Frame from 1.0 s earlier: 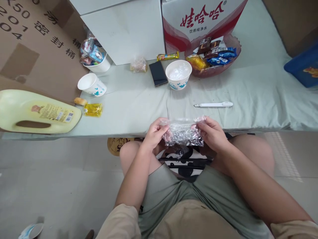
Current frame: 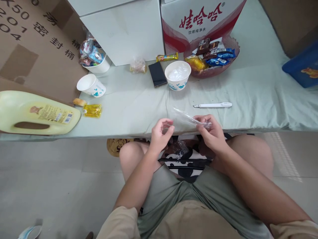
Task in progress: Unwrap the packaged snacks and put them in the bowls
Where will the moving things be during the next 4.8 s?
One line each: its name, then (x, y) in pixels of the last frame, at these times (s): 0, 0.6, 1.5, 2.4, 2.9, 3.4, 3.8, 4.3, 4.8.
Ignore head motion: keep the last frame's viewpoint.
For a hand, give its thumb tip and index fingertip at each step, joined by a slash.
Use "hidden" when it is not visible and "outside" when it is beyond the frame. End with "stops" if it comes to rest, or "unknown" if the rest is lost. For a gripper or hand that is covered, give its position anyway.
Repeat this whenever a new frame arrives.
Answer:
clear plastic wrap: (190, 119) (182, 132) (174, 107) (182, 74) (182, 73) hidden hidden hidden hidden
clear plastic wrap: (138, 66) (138, 66) (138, 66) (138, 66) (138, 66) (138, 66) (140, 64) (135, 72) (168, 116)
yellow packaged snack cake: (139, 66) (139, 66) (139, 66) (139, 66) (139, 66) (139, 66) (141, 65) (136, 73) (168, 116)
left hand: (173, 127)/(171, 122) (178, 128)/(179, 129) (177, 110)/(171, 107) (180, 80)/(180, 74) (183, 78)/(182, 73) (136, 76)/(134, 75) (144, 68)/(140, 62) (141, 79)/(139, 74) (164, 125)/(168, 113)
right hand: (196, 124)/(201, 126) (187, 129)/(191, 118) (203, 120)/(201, 115) (194, 119)/(192, 120) (193, 119)/(191, 122) (194, 121)/(189, 118) (189, 119)/(185, 115) (189, 121)/(184, 117) (195, 126)/(191, 119)

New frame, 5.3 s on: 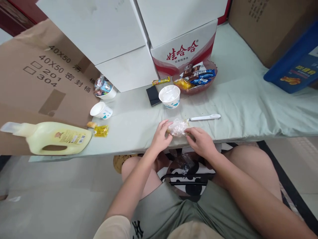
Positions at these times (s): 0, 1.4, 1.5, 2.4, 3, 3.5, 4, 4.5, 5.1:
clear plastic wrap: (178, 128) (157, 125) (157, 125) (168, 122) (170, 126) (170, 128) (174, 129) (171, 132) (169, 128)
yellow packaged snack cake: (178, 129) (157, 125) (156, 124) (169, 124) (172, 128) (174, 128) (175, 129) (168, 132) (166, 126)
white utility knife: (204, 118) (198, 117) (196, 116) (190, 112) stops
left hand: (169, 135)/(174, 124) (160, 128)/(155, 123) (161, 129)/(155, 123) (161, 121)/(163, 123) (155, 128)/(152, 122) (153, 126)/(153, 127) (157, 130)/(154, 130) (150, 130)/(147, 127) (147, 122)/(150, 123)
right hand: (187, 136)/(183, 133) (202, 120)/(201, 119) (197, 123)/(196, 124) (189, 129)/(189, 117) (196, 125)/(197, 120) (195, 122)/(193, 121) (197, 126)/(195, 125) (199, 127)/(196, 122) (197, 123)/(196, 122)

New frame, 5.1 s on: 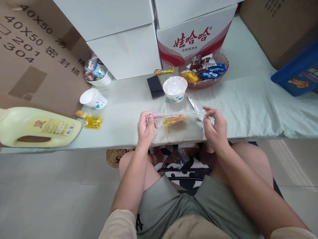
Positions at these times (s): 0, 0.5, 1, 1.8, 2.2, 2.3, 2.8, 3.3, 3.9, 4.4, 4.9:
clear plastic wrap: (177, 123) (176, 133) (178, 143) (174, 136) (175, 133) (174, 132) (176, 130) (176, 129) (176, 130) (175, 130) (171, 132)
yellow packaged snack cake: (174, 121) (176, 126) (182, 133) (197, 127) (231, 111) (228, 99) (189, 56) (184, 63) (185, 65) (187, 63) (187, 63)
left hand: (153, 115)/(154, 117) (159, 133)/(160, 127) (170, 125)/(168, 128) (154, 117)/(156, 118) (154, 113)/(156, 115) (154, 112)/(157, 114) (157, 110)/(159, 113) (157, 111)/(160, 113) (157, 111)/(160, 113) (158, 110)/(160, 113) (157, 122)/(151, 114)
right hand: (206, 119)/(205, 119) (195, 135)/(190, 133) (187, 136)/(184, 123) (190, 133)/(199, 125) (213, 119)/(222, 111) (215, 110)/(225, 102) (188, 64)/(191, 48) (187, 66)/(192, 66) (182, 64)/(195, 69) (195, 100)/(193, 96) (194, 134)/(179, 124)

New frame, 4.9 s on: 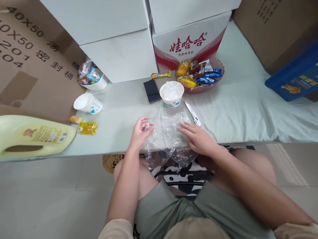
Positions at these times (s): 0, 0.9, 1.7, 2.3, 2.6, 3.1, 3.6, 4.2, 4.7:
clear plastic wrap: (169, 138) (166, 142) (165, 136) (171, 135) (166, 140) (166, 138) (165, 137) (166, 139) (169, 149)
left hand: (155, 128)/(148, 120) (145, 126)/(141, 122) (128, 122)/(121, 118) (147, 155)/(150, 154) (136, 139)/(134, 142) (139, 134)/(137, 138) (134, 133)/(136, 138) (138, 136)/(135, 129) (152, 136)/(149, 125)
right hand: (192, 139)/(177, 130) (193, 138)/(180, 131) (192, 154)/(178, 141) (194, 139)/(190, 138) (193, 142)/(190, 129) (194, 130)/(192, 124) (191, 132)/(187, 127) (192, 137)/(187, 133) (183, 144)/(181, 130)

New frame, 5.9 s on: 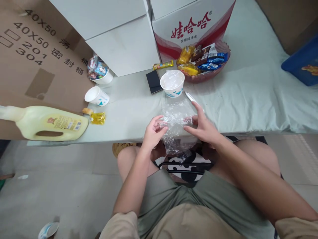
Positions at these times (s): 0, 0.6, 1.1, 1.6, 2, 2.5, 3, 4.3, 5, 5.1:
clear plastic wrap: (177, 126) (179, 132) (181, 124) (175, 124) (177, 129) (185, 114) (186, 118) (157, 75) hidden hidden
left hand: (168, 128)/(163, 116) (168, 128)/(165, 130) (171, 123)/(168, 121) (165, 123)/(163, 120) (167, 128)/(165, 124) (166, 117)/(161, 118) (187, 117)/(185, 117) (159, 84)/(155, 82) (180, 87)/(180, 84) (180, 90)/(179, 87)
right hand: (184, 126)/(189, 103) (190, 125)/(186, 123) (188, 118)/(191, 107) (186, 122)/(183, 118) (187, 122)/(188, 120) (192, 116)/(196, 117) (189, 118)/(192, 113) (193, 112)/(192, 116) (190, 111)/(188, 116) (190, 111)/(189, 116)

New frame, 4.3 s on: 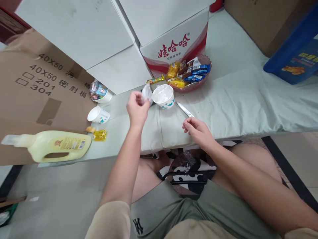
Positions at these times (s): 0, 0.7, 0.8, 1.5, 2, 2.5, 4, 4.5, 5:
left hand: (150, 101)/(145, 100) (171, 99)/(171, 96) (172, 102)/(172, 99) (161, 102)/(158, 98) (159, 104)/(159, 100) (160, 103)/(156, 96) (133, 122)/(132, 117) stops
right hand: (183, 123)/(184, 127) (181, 123)/(180, 126) (181, 123)/(181, 126) (182, 125)/(181, 128) (181, 125)/(180, 129) (180, 124)/(180, 128) (155, 151)/(147, 158) unknown

